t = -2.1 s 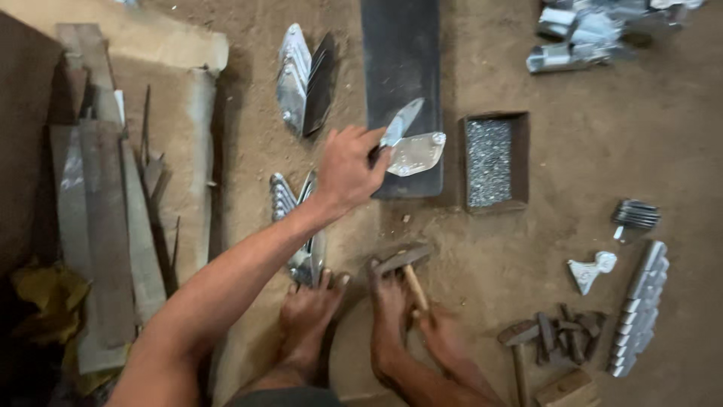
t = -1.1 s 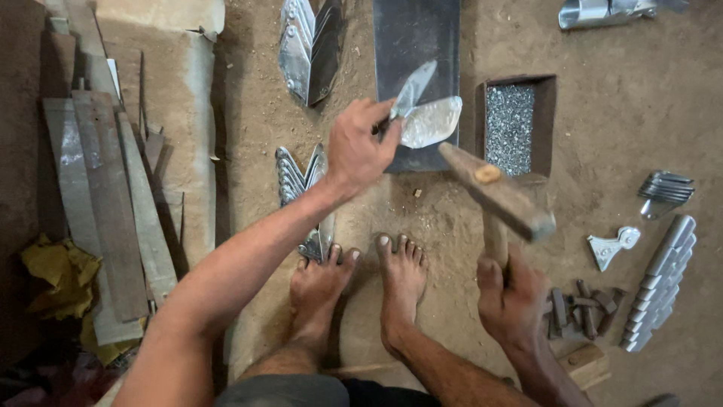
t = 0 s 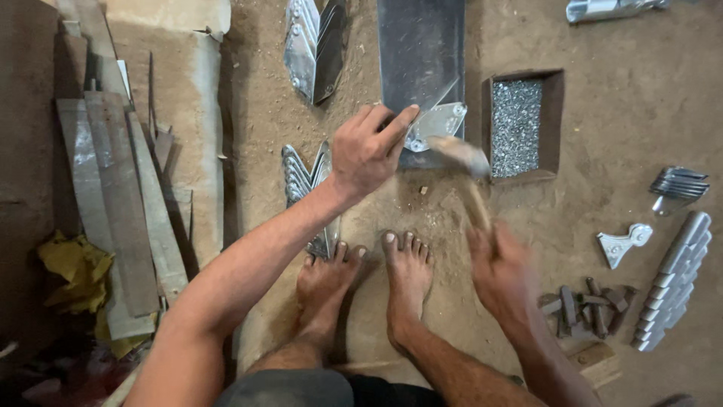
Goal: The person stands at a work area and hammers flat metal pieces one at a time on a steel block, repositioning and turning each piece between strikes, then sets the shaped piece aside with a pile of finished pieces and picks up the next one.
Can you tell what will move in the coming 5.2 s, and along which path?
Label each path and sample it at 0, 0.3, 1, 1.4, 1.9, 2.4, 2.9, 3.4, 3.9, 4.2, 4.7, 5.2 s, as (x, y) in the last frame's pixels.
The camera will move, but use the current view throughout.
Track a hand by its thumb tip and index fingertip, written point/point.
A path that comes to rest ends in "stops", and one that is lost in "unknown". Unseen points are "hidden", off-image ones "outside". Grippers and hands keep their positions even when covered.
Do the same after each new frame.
wooden-handled hammer: (469, 183) (502, 221) (445, 263) (445, 263) (442, 259) (477, 199) (459, 171) (547, 268) (440, 257) stops
folded shiny metal plate: (433, 120) (430, 116) (408, 118) (383, 107) (391, 113) (394, 117) (395, 114) (395, 111) (411, 106) (400, 116) (394, 99) (398, 122)
left hand: (405, 130)/(416, 106) (404, 120)/(411, 101) (402, 126)/(385, 113) (368, 110)/(365, 117) (376, 115)/(373, 122) (377, 117)/(371, 123) (377, 117)/(372, 121) (379, 112)/(372, 117) (387, 108)/(371, 54) (387, 121)/(371, 118) (375, 102)/(369, 113) (379, 125)/(373, 135)
right hand: (471, 234)/(480, 241) (481, 267)/(482, 254) (478, 256)/(472, 250) (432, 163)/(435, 152) (442, 275)/(457, 264) (472, 234)/(478, 226) (469, 224)/(479, 225) (492, 244)/(489, 231) (483, 251)/(476, 245) (457, 225)/(459, 220) (411, 160)/(420, 137) (449, 278)/(461, 265)

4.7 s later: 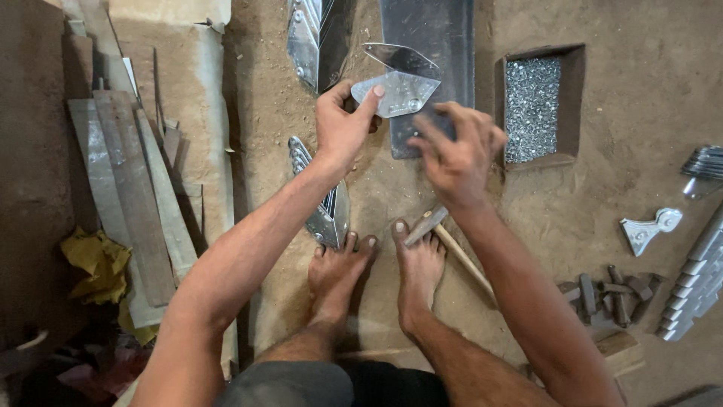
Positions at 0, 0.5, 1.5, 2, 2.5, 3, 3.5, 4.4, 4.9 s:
wooden-handled hammer: (451, 245) (453, 241) (484, 183) (475, 159) (451, 248) (451, 248) (451, 248) (451, 248) (468, 228)
folded shiny metal plate: (400, 85) (404, 109) (406, 110) (406, 107) (371, 143) (321, 220) (321, 220) (321, 220) hidden
folded shiny metal plate: (317, 57) (317, 57) (317, 57) (317, 57) (317, 57) (317, 57) (317, 38) (426, 73) (432, 100)
left hand: (381, 88)/(376, 99) (386, 112)/(380, 122) (387, 114)/(375, 125) (389, 110)/(377, 118) (377, 140)/(357, 144) (341, 125)/(324, 80) (317, 76)/(304, 13) (408, 90)/(401, 59) (412, 115)/(411, 82)
right hand: (418, 148)/(428, 123) (461, 266)/(474, 254) (483, 221)/(494, 213) (469, 212)/(482, 215) (504, 217)/(502, 213) (514, 144)/(519, 130) (578, 136)/(567, 133) (453, 211)/(467, 204) (482, 272)/(496, 249)

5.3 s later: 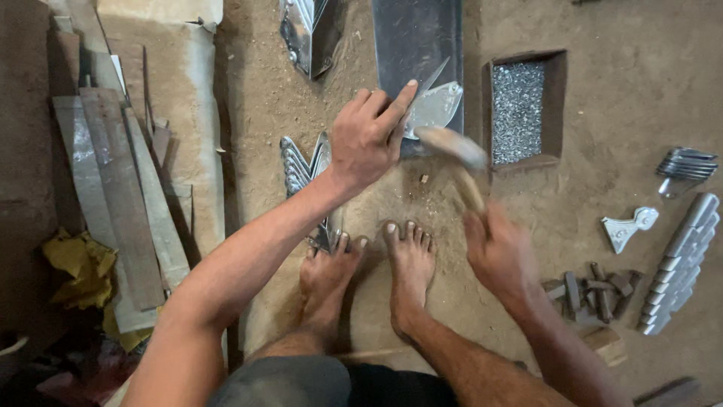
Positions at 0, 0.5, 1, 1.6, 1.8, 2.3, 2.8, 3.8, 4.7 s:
wooden-handled hammer: (463, 172) (476, 190) (440, 158) (445, 251) (445, 251) (443, 246) (473, 220) (478, 189) (442, 244)
folded shiny metal plate: (430, 103) (429, 103) (426, 103) (385, 101) (378, 93) (386, 103) (381, 104) (392, 110) (411, 98)
left hand: (404, 120)/(413, 81) (403, 113)/(413, 78) (403, 103)/(413, 69) (379, 115)/(376, 114) (369, 99)/(365, 103) (373, 110)/(375, 105) (368, 112)/(370, 106) (381, 116)/(377, 118) (382, 107)/(360, 52)
right hand: (475, 222)/(480, 222) (479, 226)/(493, 221) (454, 218)/(463, 221) (468, 213)/(470, 208) (431, 145)/(431, 138) (445, 247)/(457, 237) (474, 265)/(483, 250) (479, 225)/(487, 221) (478, 239)/(474, 233)

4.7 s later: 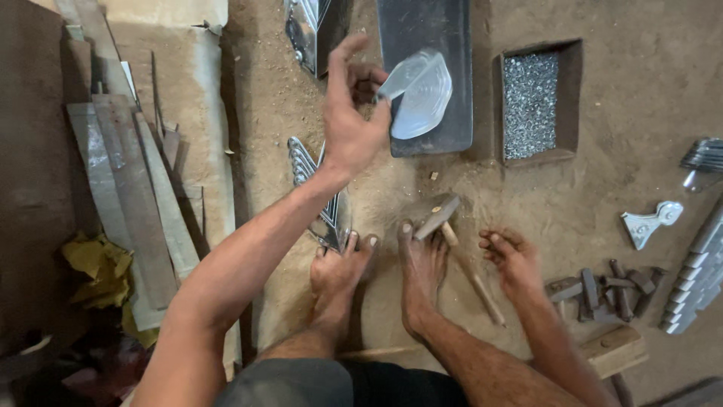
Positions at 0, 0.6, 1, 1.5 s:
wooden-handled hammer: (454, 242) (454, 242) (445, 238) (489, 192)
folded shiny metal plate: (418, 94) (396, 85) (407, 105) (407, 111)
left hand: (389, 104)/(365, 48) (382, 99)/(378, 102) (390, 116)/(388, 119) (393, 120)/(379, 128)
right hand: (490, 236)/(486, 229) (428, 142)/(427, 128) (455, 266)/(469, 255) (489, 240)/(499, 239)

